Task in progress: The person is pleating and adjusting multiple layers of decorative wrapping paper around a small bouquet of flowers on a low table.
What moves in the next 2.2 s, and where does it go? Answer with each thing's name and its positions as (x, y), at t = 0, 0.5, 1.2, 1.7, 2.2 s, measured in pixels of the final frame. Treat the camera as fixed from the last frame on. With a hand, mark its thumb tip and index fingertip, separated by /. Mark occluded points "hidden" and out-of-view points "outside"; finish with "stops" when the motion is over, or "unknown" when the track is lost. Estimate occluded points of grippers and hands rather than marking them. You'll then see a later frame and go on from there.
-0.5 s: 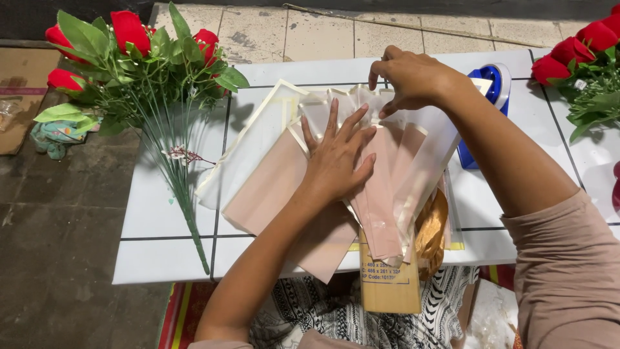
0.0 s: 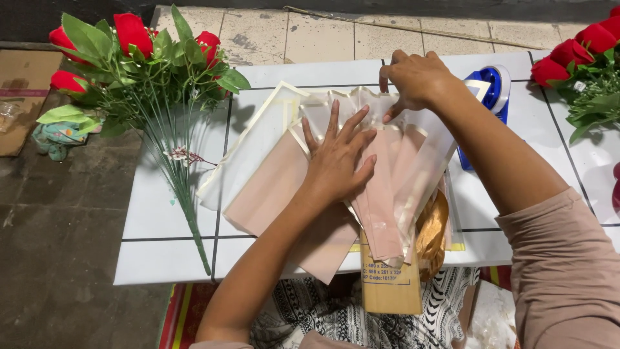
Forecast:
left hand: (373, 160)/(371, 131) (375, 160)/(373, 130) (379, 158)/(371, 128) (380, 168)/(371, 131) (389, 263)/(383, 230)
right hand: (387, 125)/(385, 89) (394, 120)/(390, 88) (393, 226)/(394, 204) (389, 277)/(388, 240) (398, 271)/(397, 238)

